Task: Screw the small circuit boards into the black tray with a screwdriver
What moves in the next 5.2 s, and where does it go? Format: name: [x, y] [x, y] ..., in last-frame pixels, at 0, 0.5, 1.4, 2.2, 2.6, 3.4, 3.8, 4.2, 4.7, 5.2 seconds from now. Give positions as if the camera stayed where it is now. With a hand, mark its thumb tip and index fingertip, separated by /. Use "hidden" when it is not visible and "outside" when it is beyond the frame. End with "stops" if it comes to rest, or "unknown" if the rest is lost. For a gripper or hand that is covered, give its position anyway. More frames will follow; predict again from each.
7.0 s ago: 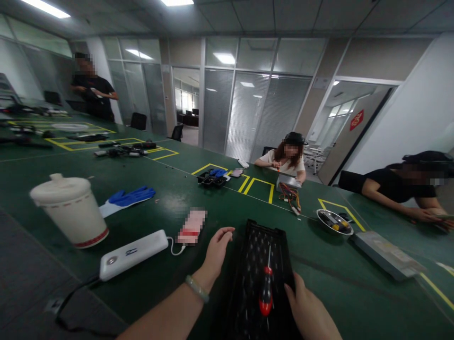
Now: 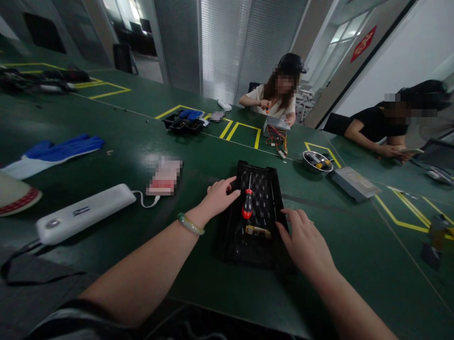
red and black screwdriver: [248, 201] [248, 201] [248, 201] [247, 199] [238, 178] [243, 187] [243, 186] [244, 187] [246, 191] [248, 197]
small yellow circuit board: [258, 231] [258, 231] [254, 226] [259, 226] [259, 228] [256, 228] [255, 227] [256, 227] [256, 222] [248, 254]
left hand: [239, 190]/[236, 179] [239, 191]/[236, 179] [240, 192]/[235, 177] [245, 213]/[252, 200] [234, 181]/[233, 174] [241, 188]/[241, 183] [241, 188]/[241, 183] [242, 189]/[243, 183] [243, 198]/[246, 188] [245, 205]/[249, 199]
right hand: [281, 223]/[281, 214] [245, 250]/[240, 248] [258, 238]/[254, 225] [261, 230]/[260, 224] [256, 233]/[255, 227] [245, 259]/[242, 263] [260, 227]/[258, 226] [264, 224]/[261, 222] [262, 227]/[263, 224] [256, 252]/[255, 252]

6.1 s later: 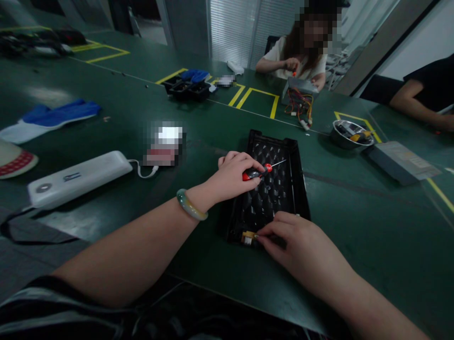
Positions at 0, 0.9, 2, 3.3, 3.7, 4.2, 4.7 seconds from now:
red and black screwdriver: [260, 171] [260, 166] [389, 181] [369, 195] [344, 199] [330, 200] [327, 201]
left hand: [259, 180]/[263, 173] [251, 174]/[263, 155] [266, 182]/[274, 167] [252, 230]/[250, 230] [247, 232]/[244, 234] [247, 229]/[244, 232] [247, 226]/[243, 228]
right hand: [265, 238]/[259, 240] [272, 215]/[267, 217] [375, 180]/[355, 177] [366, 194]/[343, 192] [330, 202]/[320, 195] [312, 206]/[308, 198] [310, 207]/[304, 201]

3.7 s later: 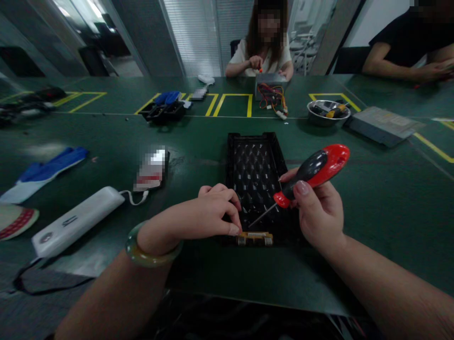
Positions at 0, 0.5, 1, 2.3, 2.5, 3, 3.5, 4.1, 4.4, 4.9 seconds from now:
red and black screwdriver: [306, 178] [296, 183] [294, 184] [304, 207] [305, 212] [299, 209] [235, 180] [245, 193] [238, 199] [240, 196]
left hand: [239, 232]/[238, 234] [239, 229]/[237, 232] [238, 226]/[236, 229] [237, 225]/[236, 228] [239, 225]/[236, 229] [239, 226]/[235, 229] [236, 223]/[237, 217] stops
right hand: [294, 185]/[287, 180] [281, 192]/[277, 186] [279, 194]/[275, 190] [279, 223]/[271, 215] [274, 230]/[268, 217] [273, 226]/[269, 220] [221, 207]/[226, 159] [239, 224]/[232, 151] [236, 220]/[231, 132] [236, 221]/[237, 121]

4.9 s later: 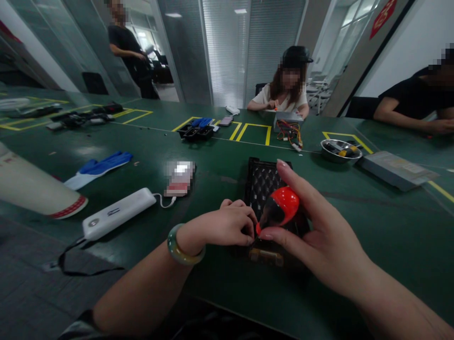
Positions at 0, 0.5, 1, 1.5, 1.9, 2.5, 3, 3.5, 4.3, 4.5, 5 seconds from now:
red and black screwdriver: [275, 212] [286, 211] [340, 182] [314, 184] [320, 182] [334, 191] [315, 201] [316, 200] [312, 198] [312, 198] [314, 201]
right hand: [266, 232]/[282, 165] [265, 227]/[262, 211] [309, 188]/[313, 183] [299, 186]/[305, 188] [302, 188]/[307, 190] [308, 201]/[311, 201] [300, 209]/[306, 213] [301, 207]/[309, 213] [302, 203]/[307, 209] [301, 203]/[307, 209] [300, 208]/[308, 214]

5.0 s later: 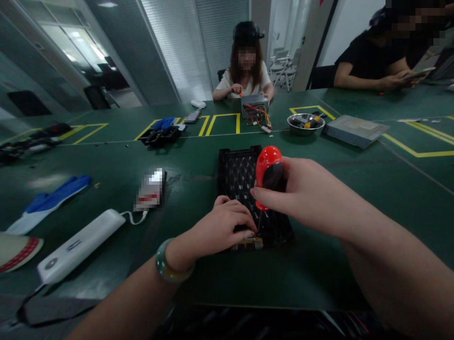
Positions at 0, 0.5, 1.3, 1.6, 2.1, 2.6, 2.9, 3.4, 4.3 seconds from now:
red and black screwdriver: [267, 179] [266, 193] [266, 190] [265, 187] [266, 185] [262, 189] [278, 158] [259, 162] [279, 148]
left hand: [253, 234]/[254, 236] [254, 235]/[255, 233] [255, 235]/[255, 235] [253, 233]/[256, 235] [253, 234]/[256, 234] [255, 235]/[255, 235] [254, 234]/[256, 234] [244, 214]/[247, 213] [246, 207]/[245, 204]
right hand: [254, 190]/[266, 194] [258, 214]/[254, 209] [265, 210]/[259, 198] [249, 206]/[258, 190] [246, 202]/[259, 183] [260, 204]/[242, 179] [270, 167]/[267, 146] [254, 169]/[254, 154] [264, 152]/[274, 134]

